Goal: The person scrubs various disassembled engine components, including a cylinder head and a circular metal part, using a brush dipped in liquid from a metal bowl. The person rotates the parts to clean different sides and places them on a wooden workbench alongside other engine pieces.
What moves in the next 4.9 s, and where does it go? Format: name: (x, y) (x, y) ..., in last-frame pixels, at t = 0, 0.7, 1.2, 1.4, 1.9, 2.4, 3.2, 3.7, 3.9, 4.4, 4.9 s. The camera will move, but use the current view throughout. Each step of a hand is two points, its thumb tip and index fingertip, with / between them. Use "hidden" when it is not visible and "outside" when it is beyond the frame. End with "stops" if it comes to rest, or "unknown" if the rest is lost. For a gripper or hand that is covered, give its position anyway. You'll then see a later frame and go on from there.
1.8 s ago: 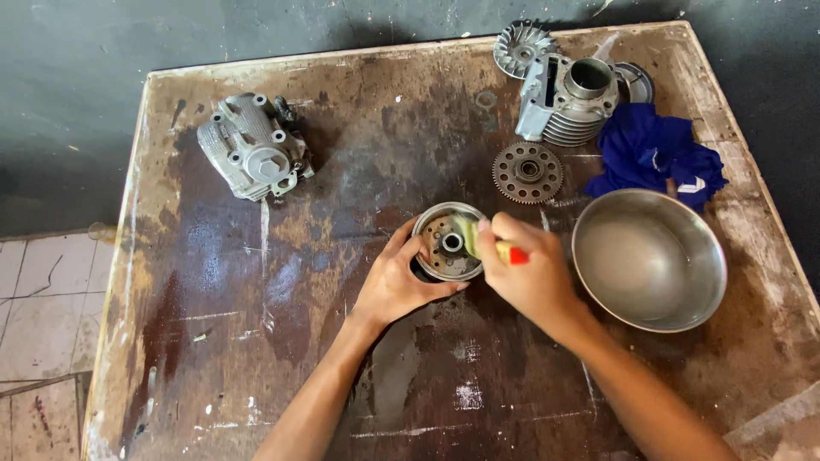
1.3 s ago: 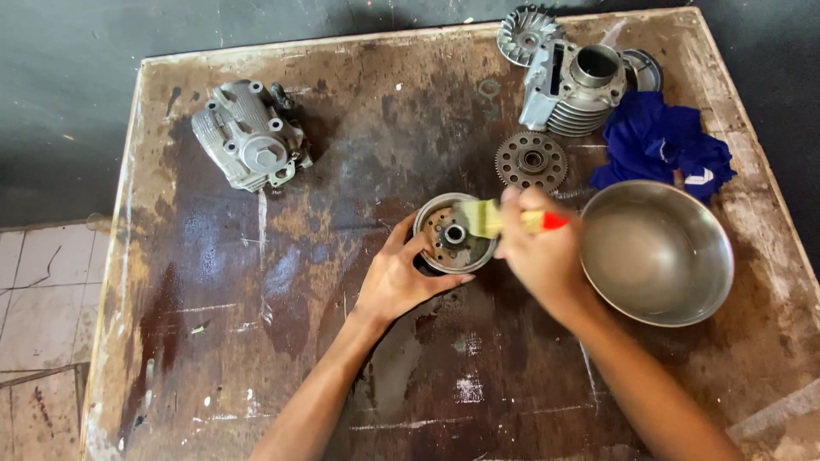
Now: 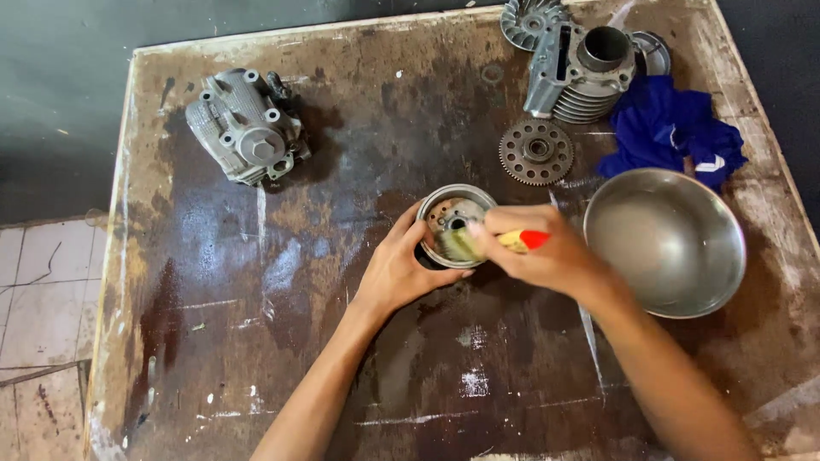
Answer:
round metal flywheel rotor: (456, 228) (457, 226) (456, 225) (458, 224) (458, 224) (460, 225) (458, 225) (453, 226) (450, 226) (434, 223) (436, 224)
yellow paintbrush with red tip: (497, 241) (505, 230) (500, 235) (496, 225) (481, 238) (517, 203) (500, 236) (505, 234) (525, 221) (559, 200) (563, 195)
left hand: (461, 271)/(426, 245) (464, 270)/(432, 239) (461, 269)/(436, 234) (463, 271)/(433, 238) (463, 271)/(439, 229) (466, 272)/(442, 220) (459, 271)/(434, 233) (431, 261)/(429, 240) (430, 255)/(427, 242) (434, 219)/(421, 215) (426, 215)/(401, 204)
right hand: (479, 228)/(495, 243) (493, 203)/(501, 223) (473, 248)/(480, 246) (473, 215)/(494, 230) (467, 218)/(479, 236) (498, 185)/(507, 216) (483, 213)/(493, 238) (478, 211)/(492, 240) (503, 195)/(511, 219) (544, 175)/(542, 201) (544, 173)/(559, 165)

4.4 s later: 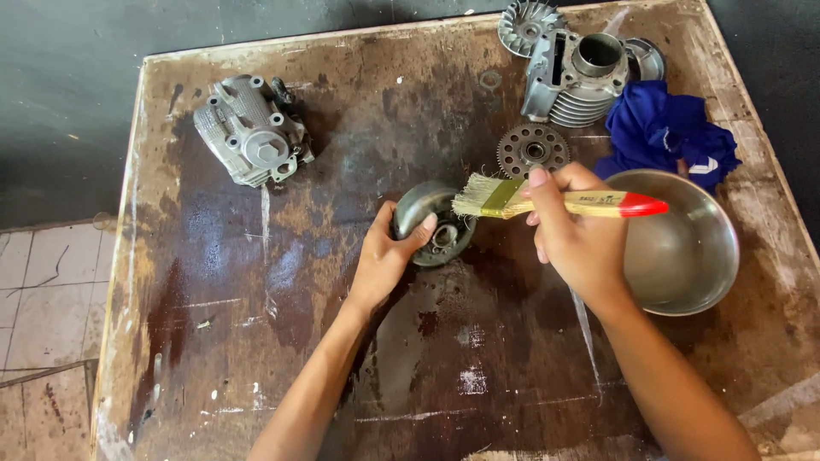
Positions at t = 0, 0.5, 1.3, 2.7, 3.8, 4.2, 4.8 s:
yellow paintbrush with red tip: (553, 201) (557, 195) (563, 188) (520, 195) (518, 261) (518, 249) (503, 257)
left hand: (434, 220)/(421, 217) (426, 216)/(402, 206) (467, 277)/(403, 202) (458, 261)/(417, 194) (453, 267)/(409, 193) stops
right hand: (539, 176)/(538, 202) (539, 174)/(553, 167) (544, 171)/(571, 172) (512, 181)/(518, 188) (508, 246)/(519, 268) (514, 227)/(523, 258) (491, 232)/(493, 260)

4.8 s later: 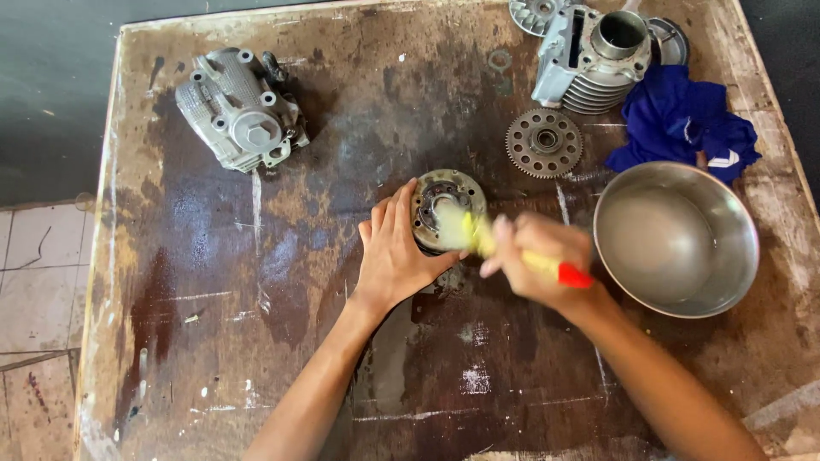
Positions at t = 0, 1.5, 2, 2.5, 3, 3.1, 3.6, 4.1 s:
yellow paintbrush with red tip: (510, 251) (470, 212) (470, 221) (514, 206) (538, 213) (528, 216) (556, 207) (538, 202)
right hand: (498, 224)/(500, 254) (450, 198)/(473, 225) (453, 213)/(479, 237) (496, 189)/(508, 215) (527, 191)/(535, 225) (512, 200)/(527, 232) (543, 184)/(555, 211) (527, 175)/(539, 207)

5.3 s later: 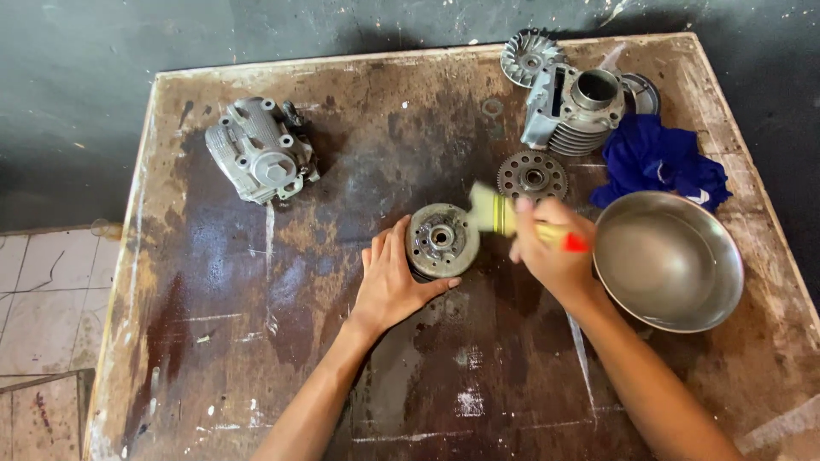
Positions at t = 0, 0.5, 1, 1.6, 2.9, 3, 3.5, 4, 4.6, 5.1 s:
yellow paintbrush with red tip: (525, 223) (516, 250) (533, 230) (514, 207) (668, 243) (739, 246) (768, 243) (501, 258) (503, 245) (473, 250)
right hand: (520, 205)/(526, 230) (507, 228)/(519, 256) (535, 205)/(542, 230) (511, 184)/(518, 208) (654, 223)/(657, 228) (716, 218)/(722, 246) (783, 208)/(770, 236) (493, 233)/(504, 259) (484, 240)/(506, 269) (450, 238)/(478, 261)

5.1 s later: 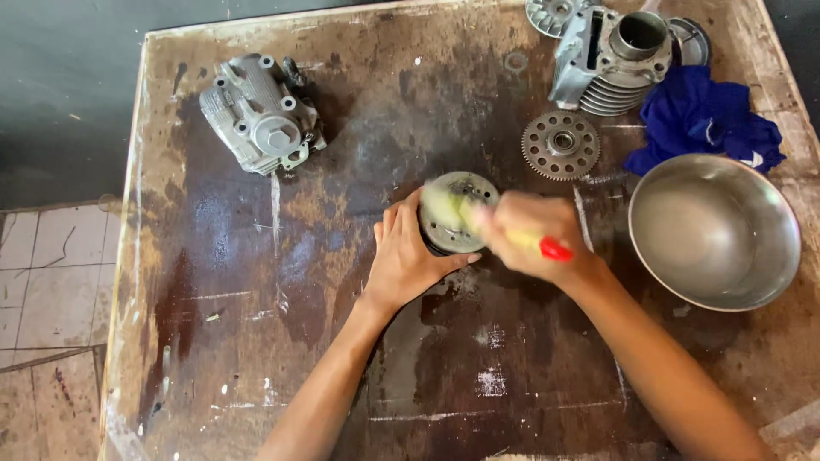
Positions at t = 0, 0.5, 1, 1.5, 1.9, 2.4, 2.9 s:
yellow paintbrush with red tip: (497, 227) (485, 241) (496, 211) (559, 227) (550, 254) (564, 235) (532, 279)
right hand: (472, 214)/(502, 239) (472, 221)/(502, 240) (484, 209)/(506, 229) (535, 219)/(546, 245) (541, 240)/(560, 269) (544, 227)/(553, 252) (525, 248)/(542, 277)

